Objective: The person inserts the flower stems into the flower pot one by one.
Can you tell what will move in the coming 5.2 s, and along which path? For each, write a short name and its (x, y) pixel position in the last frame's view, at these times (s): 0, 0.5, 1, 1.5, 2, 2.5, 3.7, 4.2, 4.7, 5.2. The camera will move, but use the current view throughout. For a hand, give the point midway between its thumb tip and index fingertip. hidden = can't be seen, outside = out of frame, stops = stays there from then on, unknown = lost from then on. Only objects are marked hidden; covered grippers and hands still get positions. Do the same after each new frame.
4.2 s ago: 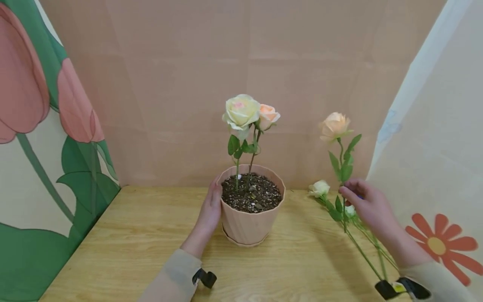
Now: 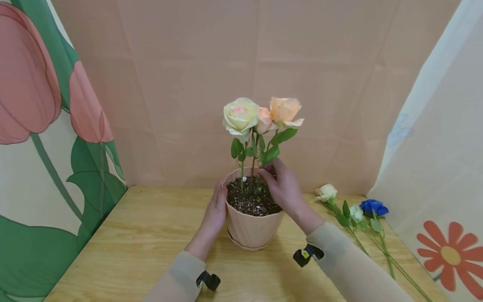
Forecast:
right hand: (270, 170) (269, 170) (271, 172) (273, 169) (276, 168) (281, 165) (284, 163) (309, 170) (350, 180) (368, 199)

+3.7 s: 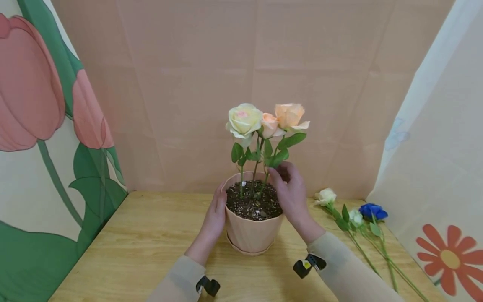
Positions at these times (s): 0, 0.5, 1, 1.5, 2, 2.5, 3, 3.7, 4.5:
right hand: (282, 167) (306, 173) (347, 183) (365, 202) (372, 220) (367, 232) (361, 234) (360, 238) (364, 243)

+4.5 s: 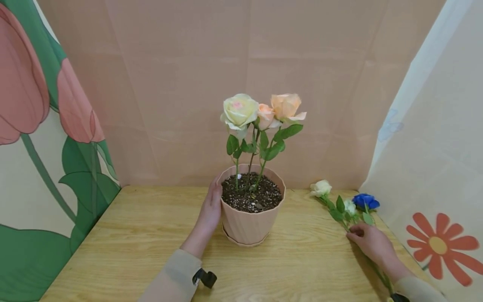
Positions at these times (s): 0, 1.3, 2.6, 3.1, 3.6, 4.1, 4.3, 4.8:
cream white rose with leaves: (339, 216) (344, 187) (340, 135) (328, 118) (307, 114) (280, 121) (269, 125) (260, 133)
right hand: (358, 233) (354, 208) (332, 174) (316, 161) (296, 155) (274, 157) (267, 159) (259, 163)

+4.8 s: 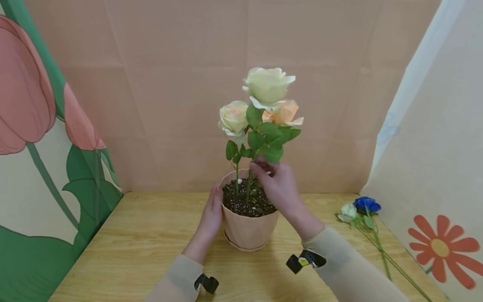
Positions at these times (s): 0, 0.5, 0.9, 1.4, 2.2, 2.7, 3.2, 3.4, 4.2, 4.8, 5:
cream white rose with leaves: (258, 138) (251, 141) (252, 144) (252, 146) (250, 148) (250, 147) (251, 149) stops
right hand: (259, 167) (255, 173) (254, 173) (253, 175) (252, 177) (252, 178) (250, 178) (250, 179) (266, 183) (310, 187) (325, 190)

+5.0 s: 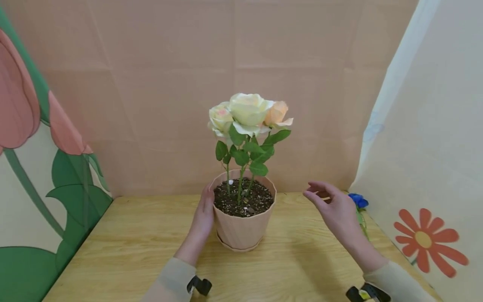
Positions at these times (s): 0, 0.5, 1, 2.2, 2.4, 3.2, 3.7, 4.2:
pale green rose: (358, 233) (358, 233) (358, 233) (358, 233) (358, 233) (363, 237) (362, 214) (347, 174)
right hand: (316, 189) (348, 198) (368, 210) (377, 236) (377, 237) (373, 239) (368, 212) (348, 185)

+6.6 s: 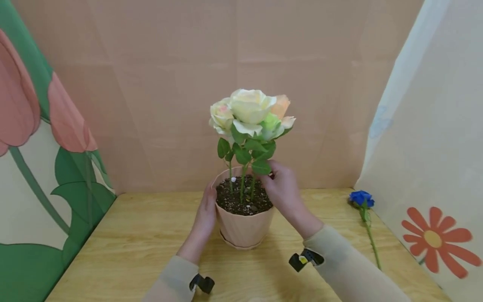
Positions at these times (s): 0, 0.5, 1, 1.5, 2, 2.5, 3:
right hand: (264, 170) (261, 170) (262, 171) (282, 174) (320, 180) (353, 191) (368, 201)

